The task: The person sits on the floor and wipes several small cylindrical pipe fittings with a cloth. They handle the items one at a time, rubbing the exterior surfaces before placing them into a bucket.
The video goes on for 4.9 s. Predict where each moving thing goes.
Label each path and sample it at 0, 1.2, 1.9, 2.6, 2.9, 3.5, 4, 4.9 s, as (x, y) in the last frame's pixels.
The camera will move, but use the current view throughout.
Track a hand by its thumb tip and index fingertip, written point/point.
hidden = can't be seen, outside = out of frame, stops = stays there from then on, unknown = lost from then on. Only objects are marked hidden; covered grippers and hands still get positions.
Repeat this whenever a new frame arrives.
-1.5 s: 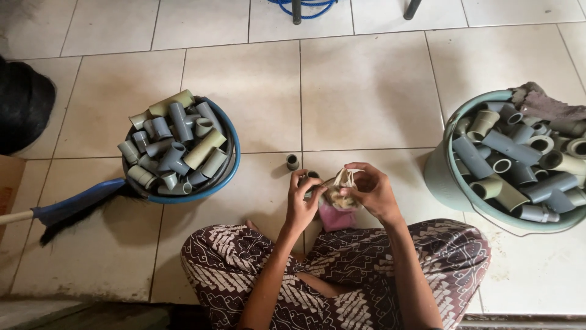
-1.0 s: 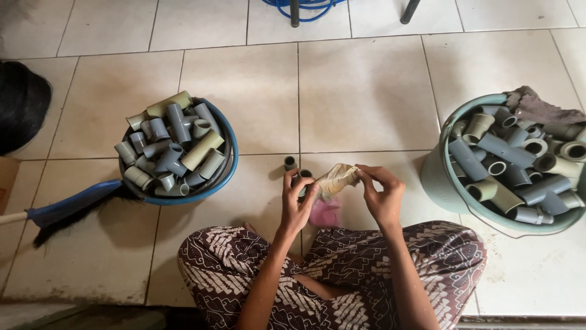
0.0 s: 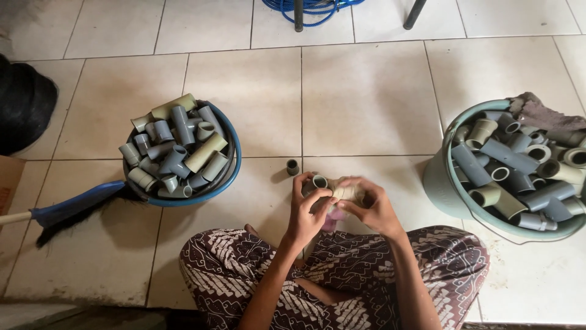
beige and pink cloth: (344, 200) (345, 206) (339, 212) (333, 213) (332, 218) (337, 216) (343, 215) (344, 215)
short gray-green pipe coupling: (316, 185) (325, 191) (317, 189) (311, 185) (311, 188) (316, 184) (327, 196) (322, 202)
left hand: (335, 199)/(331, 196) (325, 192)/(329, 183) (319, 188)/(324, 180) (311, 184)/(308, 171) (312, 190)/(307, 177) (323, 192)/(320, 176) (328, 198)/(325, 186) (336, 209)/(328, 191)
right hand: (336, 203)/(337, 183) (336, 185)/(336, 185) (330, 192)/(328, 190) (326, 190)/(325, 191) (321, 198)/(319, 195) (324, 200)/(325, 199) (335, 185)/(333, 187) (340, 210)/(335, 207)

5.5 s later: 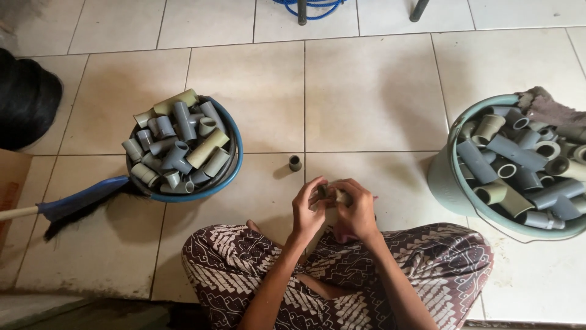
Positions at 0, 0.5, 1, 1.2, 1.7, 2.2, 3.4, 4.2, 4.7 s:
beige and pink cloth: (341, 206) (341, 202) (338, 205) (343, 208) (340, 210) (335, 206) (369, 205) (389, 201) (378, 205)
short gray-green pipe coupling: (320, 193) (324, 182) (319, 180) (320, 182) (323, 179) (319, 186) (290, 178) (294, 175) (294, 175)
left hand: (326, 199)/(323, 178) (323, 191)/(307, 172) (324, 189)/(319, 177) (325, 192)/(321, 177) (326, 191)/(324, 176) (330, 193)/(323, 178) (299, 180)/(286, 175) (308, 170)/(305, 164) (486, 132)/(502, 119)
right hand: (336, 194)/(329, 189) (338, 197)/(331, 185) (323, 191)/(326, 194) (333, 183)/(333, 185) (335, 182)/(331, 184) (332, 184)/(329, 183) (401, 182)/(397, 182) (383, 175)/(382, 176) (371, 183)/(369, 183)

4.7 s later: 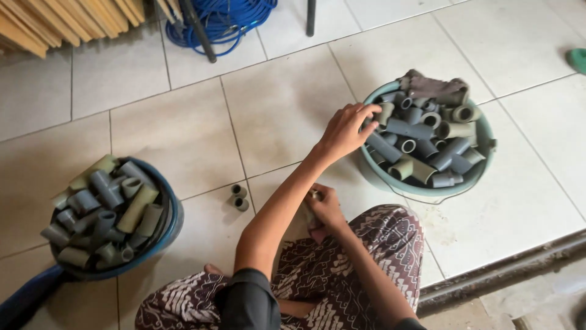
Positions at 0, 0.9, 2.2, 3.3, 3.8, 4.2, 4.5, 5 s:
beige and pink cloth: (314, 213) (322, 210) (275, 234) stops
short gray-green pipe coupling: (383, 114) (327, 147) (255, 211) (255, 212) (260, 214) (258, 216) (263, 216) (260, 212)
left hand: (374, 123)/(381, 109) (346, 160)/(330, 139) (259, 216)/(241, 199) (257, 219)/(246, 204) (253, 218)/(248, 210) (255, 217)/(247, 206) (258, 218)/(251, 204) (260, 217)/(253, 211)
right hand: (301, 195)/(300, 194) (316, 179)/(313, 180) (264, 209)/(266, 210) (261, 219)/(263, 219) (264, 212)/(264, 210) (259, 216)/(259, 211) (264, 211)/(263, 211) (263, 213)/(265, 212)

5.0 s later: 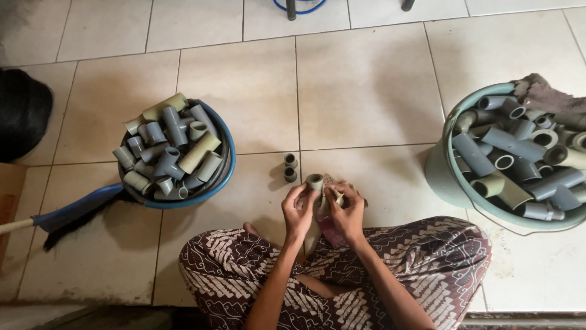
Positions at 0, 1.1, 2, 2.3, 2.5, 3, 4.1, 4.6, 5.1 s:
left hand: (316, 192)/(310, 183) (320, 193)/(312, 184) (315, 189)/(306, 170) (323, 195)/(315, 178) (324, 197)/(321, 179) (318, 201)/(328, 194) (321, 201)/(305, 182) (315, 194)/(302, 181) (318, 199)/(300, 175)
right hand: (323, 190)/(325, 189) (326, 188)/(327, 187) (325, 188)/(325, 186) (334, 186)/(333, 185) (330, 189)/(328, 188) (334, 203)/(329, 198) (333, 196)/(335, 193) (317, 207)/(321, 197) (331, 205)/(329, 203)

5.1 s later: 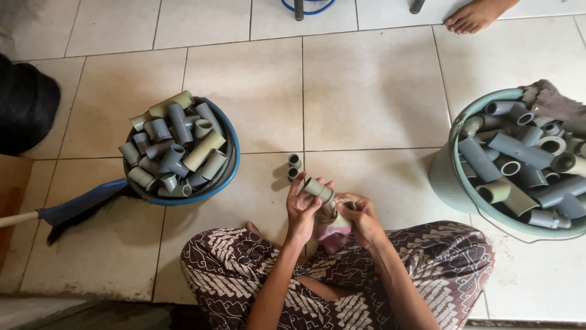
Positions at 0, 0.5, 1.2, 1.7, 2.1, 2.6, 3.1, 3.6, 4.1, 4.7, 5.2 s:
left hand: (322, 198)/(304, 174) (331, 201)/(321, 179) (322, 198)/(327, 189) (336, 213)/(326, 189) (326, 202)/(325, 187) (316, 197)/(311, 183) (316, 192)/(313, 184) (298, 184)/(301, 181) (305, 191)/(301, 189) (307, 193)/(304, 189) (334, 204)/(330, 188)
right hand: (336, 205)/(334, 203) (336, 198)/(335, 195) (341, 196)/(342, 191) (345, 203)/(338, 193) (338, 214)/(323, 204) (336, 206)/(325, 201) (331, 193)/(328, 192) (328, 200)/(325, 198) (323, 207)/(323, 200) (326, 215)/(325, 211) (344, 204)/(334, 193)

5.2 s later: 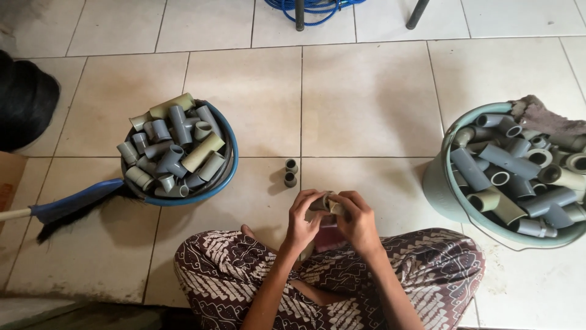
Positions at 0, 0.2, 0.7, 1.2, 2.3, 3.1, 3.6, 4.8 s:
beige and pink cloth: (331, 224) (330, 225) (335, 220) (329, 224) (332, 218) (355, 220) (368, 187) (340, 213)
short gray-green pipe coupling: (320, 202) (324, 207) (321, 211) (316, 205) (277, 178) stops
blue-gray pipe tee fitting: (510, 161) (510, 161) (510, 161) (510, 161) (510, 161) (510, 161) (515, 160) (322, 183)
left hand: (330, 209)/(326, 192) (324, 213)/(330, 199) (327, 216)/(329, 204) (329, 212)/(320, 197) (282, 186)/(274, 162) (400, 172)/(381, 167) (508, 169)/(509, 143) (320, 186)/(314, 179)
right hand: (339, 209)/(330, 198) (340, 216)/(331, 206) (338, 204)/(332, 199) (328, 213)/(328, 209) (332, 205)/(332, 202) (363, 189)/(361, 185) (385, 180)/(385, 171) (339, 199)/(337, 193)

